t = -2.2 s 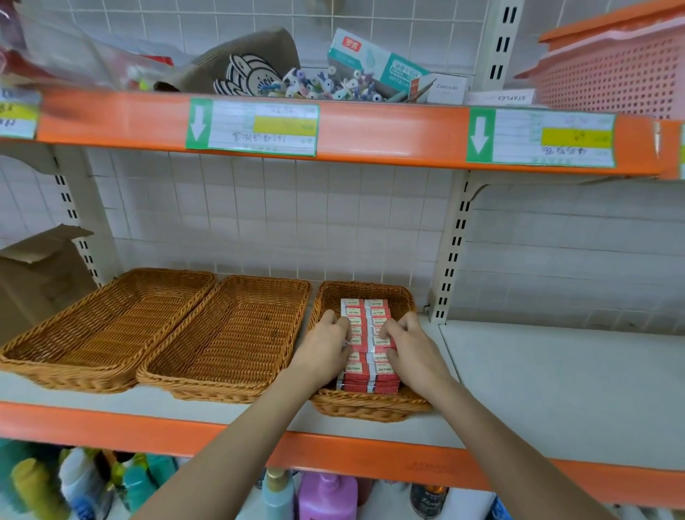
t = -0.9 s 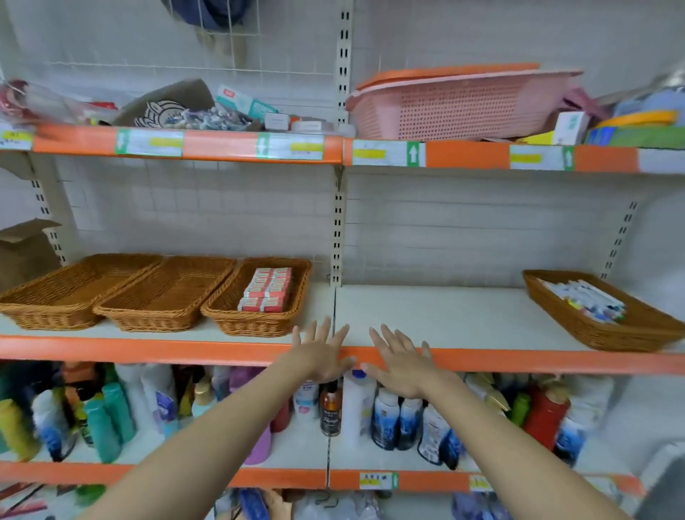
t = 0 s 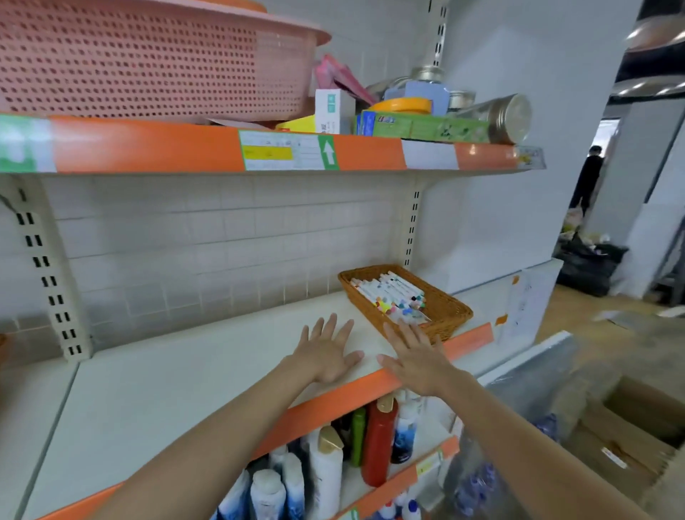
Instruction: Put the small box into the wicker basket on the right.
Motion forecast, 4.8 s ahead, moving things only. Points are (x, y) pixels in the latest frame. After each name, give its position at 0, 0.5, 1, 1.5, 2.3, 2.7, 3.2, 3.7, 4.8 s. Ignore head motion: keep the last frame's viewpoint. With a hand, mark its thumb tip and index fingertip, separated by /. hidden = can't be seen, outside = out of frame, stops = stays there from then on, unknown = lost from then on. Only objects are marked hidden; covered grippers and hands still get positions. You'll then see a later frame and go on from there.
small red and white box: hidden hidden hidden (431, 318) (406, 299) (390, 294) (298, 356) outside outside
small red and white box: hidden hidden hidden hidden (427, 318) (417, 301) (331, 353) (1, 467) outside
left hand: (362, 350)/(350, 316) (415, 325)/(397, 297) (419, 313)/(409, 308) (424, 313)/(424, 314) (404, 297)/(400, 298) (386, 298)/(382, 298) (290, 366)/(284, 358) outside outside
right hand: (377, 353)/(385, 320) (425, 309)/(421, 291) (432, 296)/(427, 301) (445, 300)/(435, 307) (428, 318)/(426, 308) (418, 299)/(415, 293) (333, 353)/(332, 347) (3, 462)/(9, 452) outside

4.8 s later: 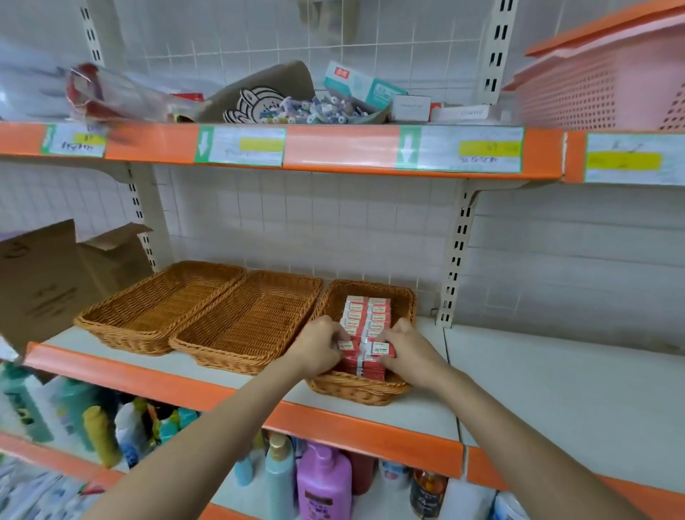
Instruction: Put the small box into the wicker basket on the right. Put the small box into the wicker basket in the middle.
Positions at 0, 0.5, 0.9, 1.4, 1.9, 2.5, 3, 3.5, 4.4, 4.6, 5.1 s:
left hand: (337, 344)/(345, 335) (336, 337)/(349, 329) (343, 334)/(351, 335) (370, 364)/(360, 337) (488, 480)/(451, 407) outside outside outside outside outside outside
right hand: (373, 351)/(372, 327) (369, 344)/(370, 323) (372, 341)/(369, 334) (371, 374)/(383, 341) (492, 501)/(496, 427) outside outside outside outside outside outside

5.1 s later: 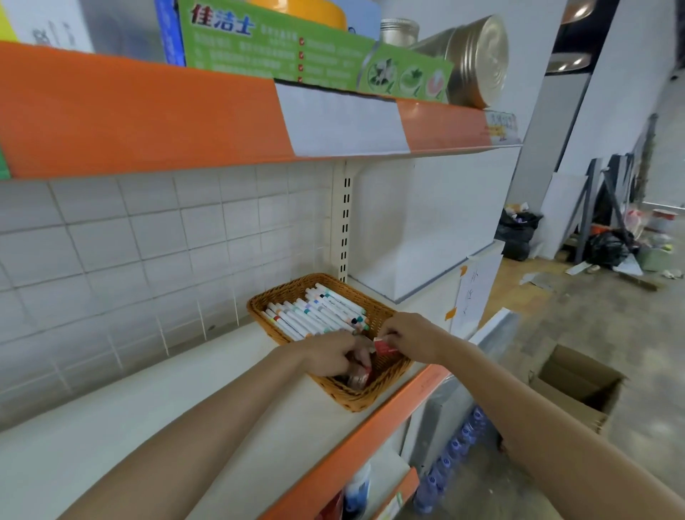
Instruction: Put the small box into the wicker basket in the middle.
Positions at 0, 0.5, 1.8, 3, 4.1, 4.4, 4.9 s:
small red and white box: (359, 374) (361, 357) hidden hidden hidden hidden hidden
left hand: (360, 369)/(369, 371) (359, 330)/(361, 342) unknown

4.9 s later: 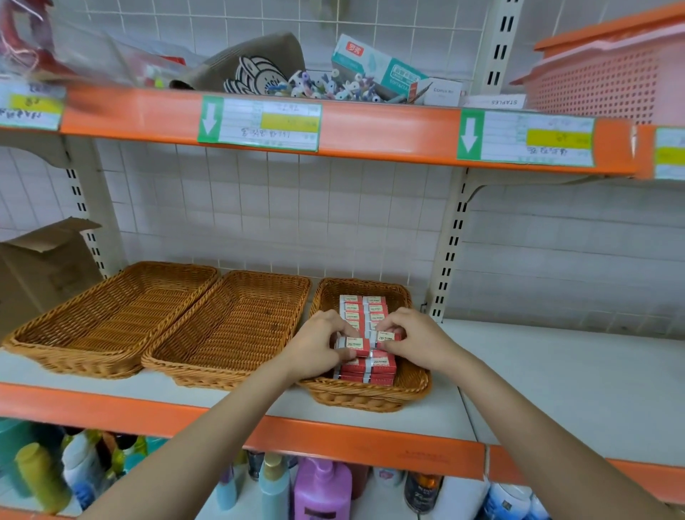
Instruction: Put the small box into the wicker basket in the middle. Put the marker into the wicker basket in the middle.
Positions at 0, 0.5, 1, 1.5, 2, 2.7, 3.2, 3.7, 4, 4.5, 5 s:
small red and white box: (384, 338) (381, 355) stops
left hand: (357, 348)/(359, 329) (356, 360)/(357, 341) (356, 359)/(353, 342) (394, 372)/(382, 336) (546, 447)/(515, 383) outside outside outside outside outside outside
right hand: (376, 340)/(374, 322) (376, 356)/(368, 344) (373, 357)/(369, 339) (401, 384)/(406, 343) (554, 469)/(546, 399) outside outside outside outside outside outside

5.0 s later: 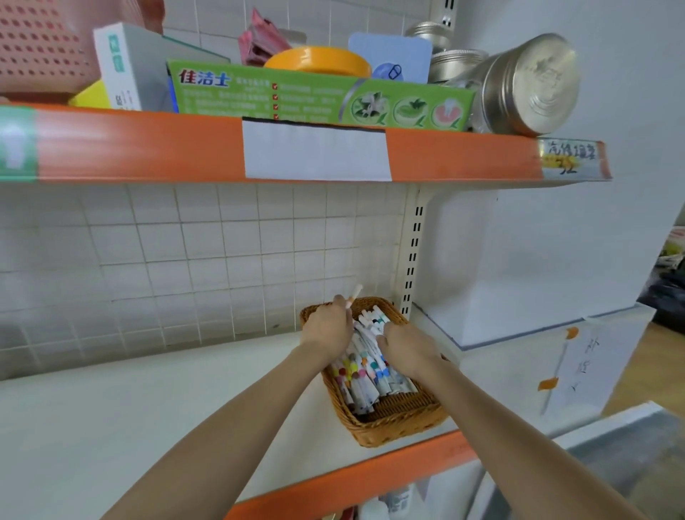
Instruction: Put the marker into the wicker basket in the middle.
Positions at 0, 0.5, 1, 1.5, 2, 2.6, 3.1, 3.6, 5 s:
white marker with orange band: (353, 297) (235, 337) outside outside outside outside outside outside outside
white marker with purple band: hidden (257, 362) outside outside outside outside outside outside outside
left hand: (348, 304)/(340, 305) (221, 350)/(218, 356) outside outside outside outside outside outside outside
right hand: (380, 331)/(387, 343) (271, 363)/(280, 355) outside/(17, 433) outside outside outside outside outside outside

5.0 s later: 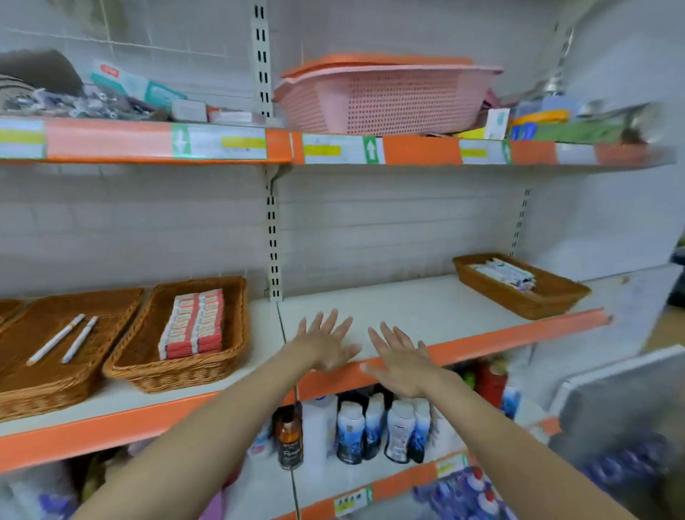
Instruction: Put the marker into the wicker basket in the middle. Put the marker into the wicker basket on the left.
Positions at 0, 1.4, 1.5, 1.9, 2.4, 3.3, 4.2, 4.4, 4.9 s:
white marker: hidden hidden hidden hidden (494, 255) (442, 278) (270, 341) (229, 330) (156, 304)
white marker with black band: hidden hidden hidden hidden (510, 259) (461, 274) (293, 324) (252, 311) (186, 298)
left hand: (358, 344)/(349, 314) (533, 277)/(507, 264) (525, 273)/(498, 264) (502, 268)/(477, 264) (501, 260)/(487, 266) (444, 284)/(439, 294) (268, 352)/(268, 365) (229, 338)/(226, 351) (155, 307)/(155, 322)
right hand: (360, 364)/(369, 326) (532, 282)/(530, 267) (527, 279)/(524, 264) (515, 268)/(515, 266) (515, 270)/(521, 273) (471, 281)/(454, 273) (303, 334)/(288, 323) (261, 319)/(246, 307) (191, 304)/(181, 296)

